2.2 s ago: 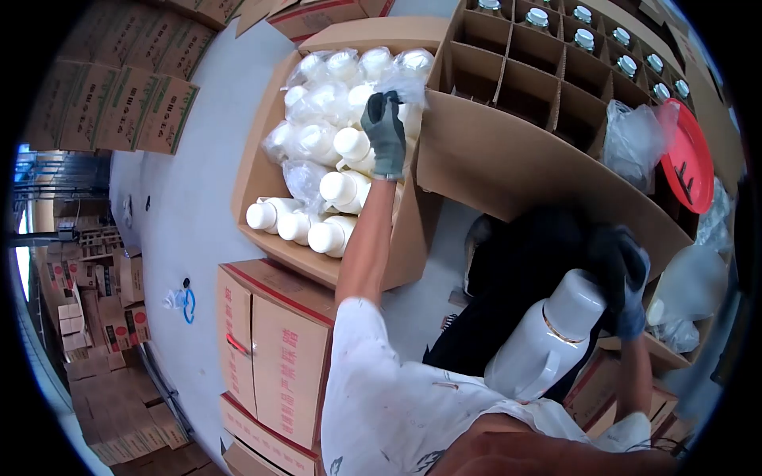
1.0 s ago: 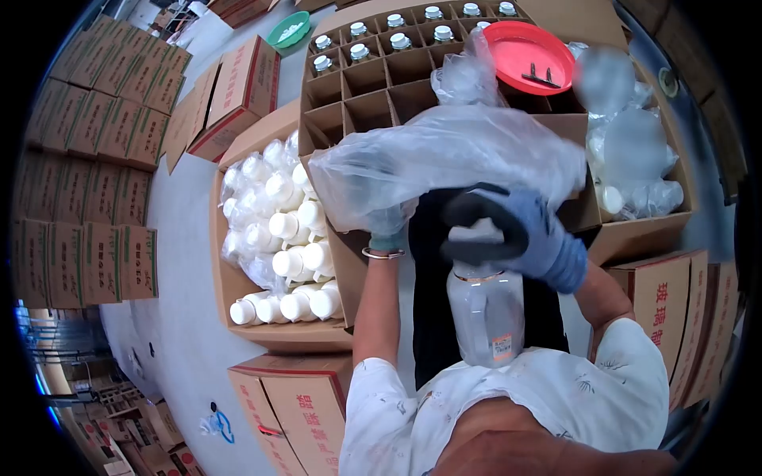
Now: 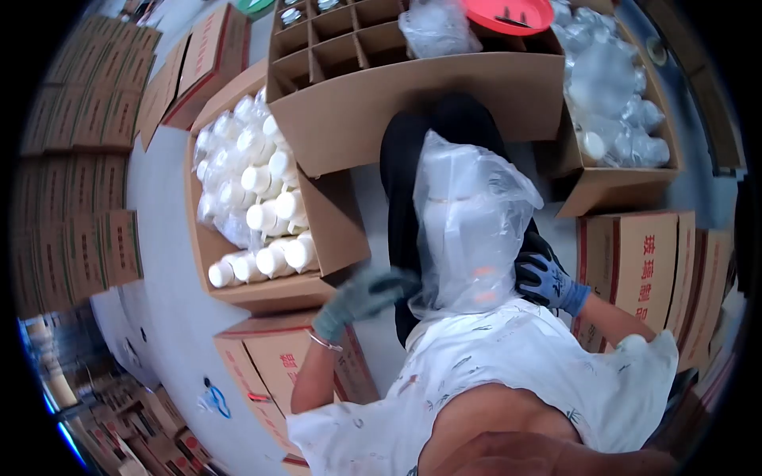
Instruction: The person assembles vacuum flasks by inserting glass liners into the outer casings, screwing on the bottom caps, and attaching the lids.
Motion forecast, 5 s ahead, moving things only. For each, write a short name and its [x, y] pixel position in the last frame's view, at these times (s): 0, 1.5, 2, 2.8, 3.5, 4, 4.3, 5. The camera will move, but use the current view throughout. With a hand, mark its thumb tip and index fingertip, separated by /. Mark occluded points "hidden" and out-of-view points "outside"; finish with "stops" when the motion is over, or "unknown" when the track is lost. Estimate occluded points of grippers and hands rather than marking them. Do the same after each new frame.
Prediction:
lavender flask with copper ring: [467, 238] [231, 227] [248, 231] stops
clear plastic bag: [470, 220] [226, 225] [245, 229] stops
white flask casing with handle: [272, 218] [272, 218] [275, 218] [471, 251] [357, 129] [455, 167] [462, 231] [461, 228]
white cup lid: [258, 217] [258, 217] [263, 215] [474, 170] [423, 17] stops
white bottom cap with black centre: hidden hidden hidden hidden [402, 101] [427, 127] [446, 196] [463, 176]
left hand: [406, 298]/[416, 278] [229, 236]/[226, 238] [266, 234]/[263, 237] [408, 209]/[409, 174] [356, 198]/[359, 174] [371, 159]/[376, 137] [408, 174]/[420, 161] [428, 156]/[439, 148]
right hand: [525, 297]/[518, 286] [359, 180]/[348, 169] [367, 181]/[355, 168] [490, 205]/[450, 124] [414, 24]/outside [485, 127]/[484, 95] [486, 220]/[474, 186] [472, 209]/[456, 170]

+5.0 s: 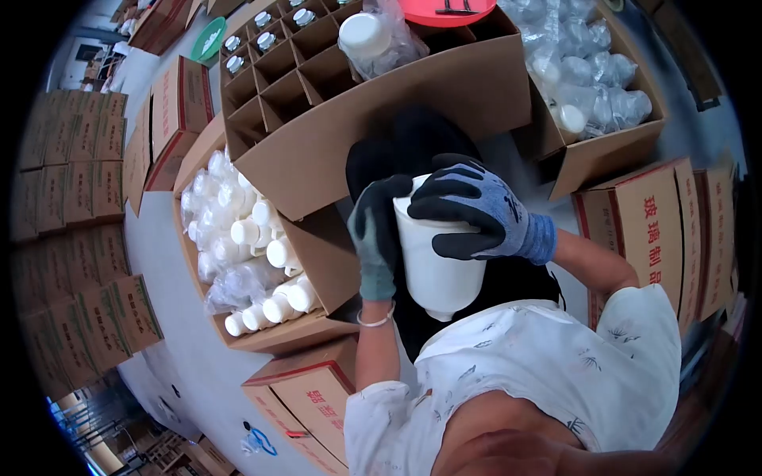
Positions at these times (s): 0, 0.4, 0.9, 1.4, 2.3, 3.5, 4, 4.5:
white flask casing with handle: [443, 256] [445, 272] [438, 244] [448, 236] [448, 236] [440, 235] [404, 289] [365, 256]
white bottom cap with black centre: [435, 200] [407, 222] [423, 201] [386, 162] [307, 66] stops
silver glass liner: hidden hidden hidden hidden [261, 17] [337, 141] [471, 275] [381, 208]
left hand: [388, 196]/[399, 182] [344, 211]/[372, 177] [345, 230]/[344, 200] [404, 204]/[366, 145] [362, 115]/[346, 91] [333, 162]/[271, 102] [370, 301]/[355, 280] [367, 280]/[357, 261]
right hand: [443, 246]/[416, 211] [430, 263]/[409, 240] [469, 208]/[450, 186] [370, 177]/[340, 95] [280, 31]/[285, 20] [424, 140]/[414, 136] [466, 311]/[450, 232] [393, 269]/[356, 176]

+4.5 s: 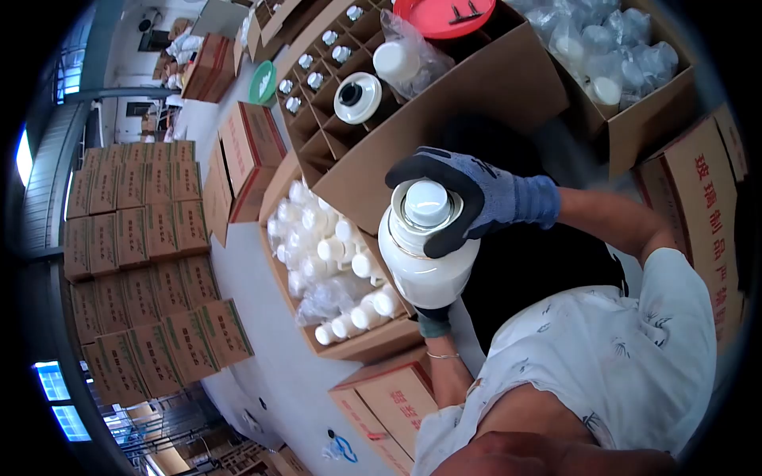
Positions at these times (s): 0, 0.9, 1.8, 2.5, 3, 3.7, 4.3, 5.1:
white flask casing with handle: [429, 252] [490, 232] [477, 240] [477, 240] [494, 240] [529, 257] [557, 210] [518, 188]
white bottom cap with black centre: [356, 96] [355, 97] [381, 139] [422, 128] [483, 204] [544, 218] [587, 172] [533, 145]
silver glass liner: [426, 207] [475, 213] [461, 226] [461, 226] hidden hidden hidden hidden
left hand: [439, 277]/[429, 262] [488, 211]/[481, 207] [354, 163]/[363, 139] [456, 186]/[433, 141] [478, 239]/[472, 198] [494, 230]/[494, 215] [512, 231]/[515, 208] [461, 182]/[467, 164]
right hand: [435, 252]/[395, 184] [382, 115]/[359, 100] [416, 149]/[378, 122] [423, 125]/[409, 109] [459, 170]/[443, 160] [569, 241]/[569, 206] [574, 170]/[550, 151] [535, 118]/[511, 100]

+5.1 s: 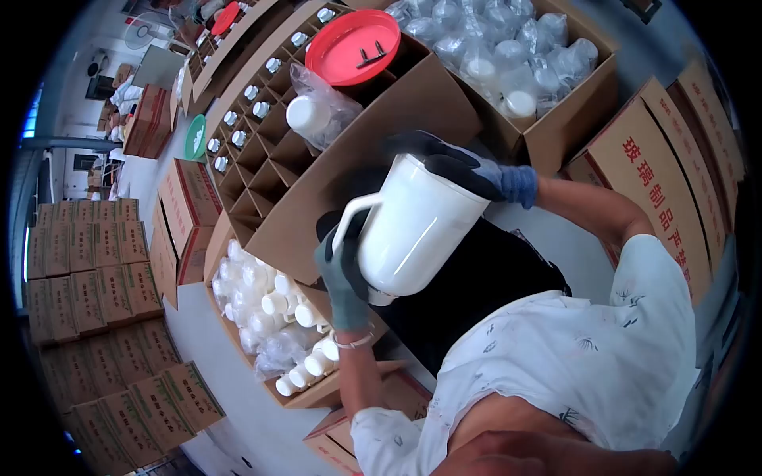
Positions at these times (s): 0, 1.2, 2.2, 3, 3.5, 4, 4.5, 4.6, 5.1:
white flask casing with handle: [417, 228] [341, 264] [348, 253] [326, 261] [269, 218] [424, 281] [439, 283] stops
white cup lid: [306, 115] [306, 115] [306, 115] [300, 119] [325, 197] [393, 209] [383, 235] stops
white bottom cap with black centre: [443, 176] [334, 224] [369, 212] [284, 229] hidden hidden hidden hidden hidden
two-pronged metal key: [370, 57] [310, 70] [358, 179] [370, 56] stops
clear plastic bag: [332, 119] [332, 119] [332, 119] [332, 119] [332, 119] [332, 119] [316, 114] [309, 117] [343, 168]
left hand: [362, 232]/[367, 214] [289, 259]/[296, 246] [298, 278]/[297, 266] [338, 302]/[331, 290] [328, 244]/[320, 233] [374, 269]/[374, 251] [315, 267]/[299, 246] [297, 234]/[282, 212] [322, 191]/[318, 182]
right hand: [428, 156]/[405, 142] [317, 68]/[315, 71] [354, 200]/[362, 211] [312, 119]/[280, 111] [349, 220]/[297, 187] [358, 211]/[382, 211] [301, 142]/[302, 123] [305, 163]/[303, 149] [392, 147]/[383, 137]

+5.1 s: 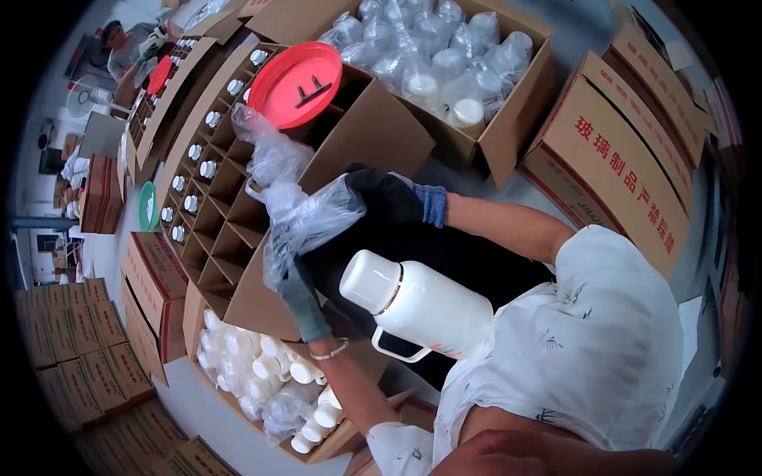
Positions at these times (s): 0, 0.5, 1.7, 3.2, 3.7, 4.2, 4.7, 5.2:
white flask casing with handle: [435, 312] [435, 312] [435, 312] [435, 312] [428, 310] [430, 325] [362, 268] [481, 68]
white cup lid: [370, 281] [370, 281] [370, 281] [370, 281] [372, 278] [355, 304] [259, 301] [445, 63]
clear plastic bag: [310, 220] [321, 245] [259, 177] [278, 172] stops
clear plastic bag: [488, 86] [479, 90] [330, 120] [310, 241] [416, 302] [427, 321] [358, 266] [474, 67]
lavender flask casing with lid: hidden hidden [490, 84] [490, 84] [490, 84] [490, 84] [490, 83] outside
left hand: [292, 249]/[286, 239] [325, 318]/[311, 303] [245, 190]/[235, 180] [282, 289]/[285, 269] [452, 386]/[441, 370] [370, 343]/[365, 330] [357, 304]/[357, 297] [481, 92]/[476, 89]
right hand: [357, 187]/[346, 179] [447, 102]/[450, 91] [285, 183]/[285, 175] [354, 187]/[331, 169] [488, 289]/[468, 270] [513, 197]/[497, 177] [483, 113]/[481, 109] [568, 22]/[566, 12]

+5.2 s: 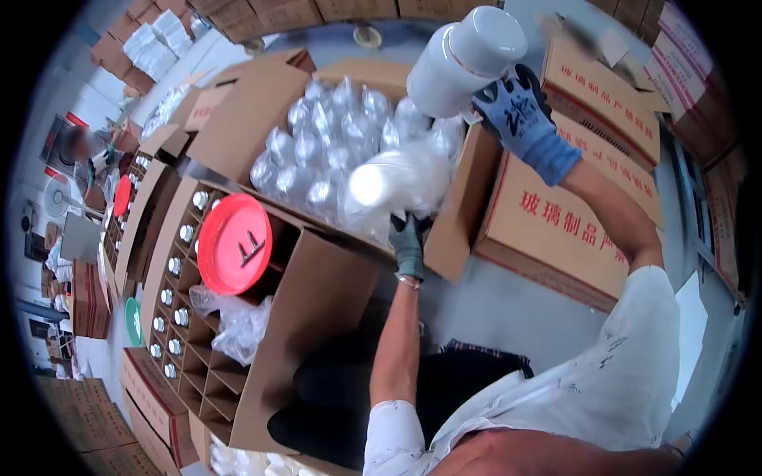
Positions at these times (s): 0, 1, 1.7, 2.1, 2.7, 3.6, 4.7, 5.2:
white flask casing with handle: [407, 181] [401, 218] stops
white cup lid: [370, 186] [398, 235] stops
clear plastic bag: [399, 184] [414, 192] stops
lavender flask casing with lid: [462, 65] [364, 454] [369, 458] [352, 438] [355, 422] [355, 422] [355, 422] [366, 422]
lavender bottom cap with black centre: hidden [336, 435] [366, 455] [317, 427] [304, 426] [234, 374] [209, 345] [209, 345]
silver glass liner: hidden [181, 323] [181, 323] [181, 323] [181, 323] [181, 323] [161, 368] [260, 456]
left hand: [410, 212]/[406, 207] [313, 433]/[320, 421] outside/[294, 464] [293, 428]/[302, 413] [292, 462]/[278, 441] [266, 390]/[222, 390] [235, 408]/[217, 404] [256, 466]/[218, 450]
right hand: [485, 114]/[481, 102] [355, 444]/[329, 446] [333, 380]/[316, 366] [349, 468]/[314, 459] [317, 377]/[307, 373] [244, 372]/[224, 368] [148, 347]/[138, 325] [300, 410]/[286, 400]

